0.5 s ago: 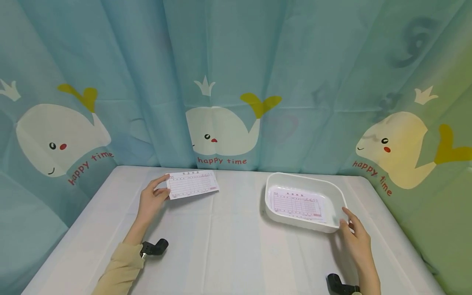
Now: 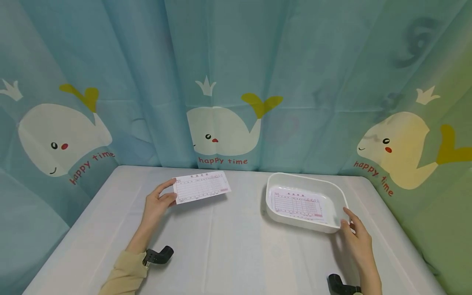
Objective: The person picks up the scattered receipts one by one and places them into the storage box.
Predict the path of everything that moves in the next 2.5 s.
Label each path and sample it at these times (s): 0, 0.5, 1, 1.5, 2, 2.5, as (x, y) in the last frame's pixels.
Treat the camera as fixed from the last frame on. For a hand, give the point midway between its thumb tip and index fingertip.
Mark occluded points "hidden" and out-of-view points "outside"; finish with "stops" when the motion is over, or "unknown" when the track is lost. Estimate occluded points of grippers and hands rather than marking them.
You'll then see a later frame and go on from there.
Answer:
white receipt with pink print: (201, 186) (215, 188) (234, 188) (260, 191) (282, 190) (295, 190)
left hand: (174, 188) (188, 189) (207, 188) (233, 188) (257, 185) (275, 182)

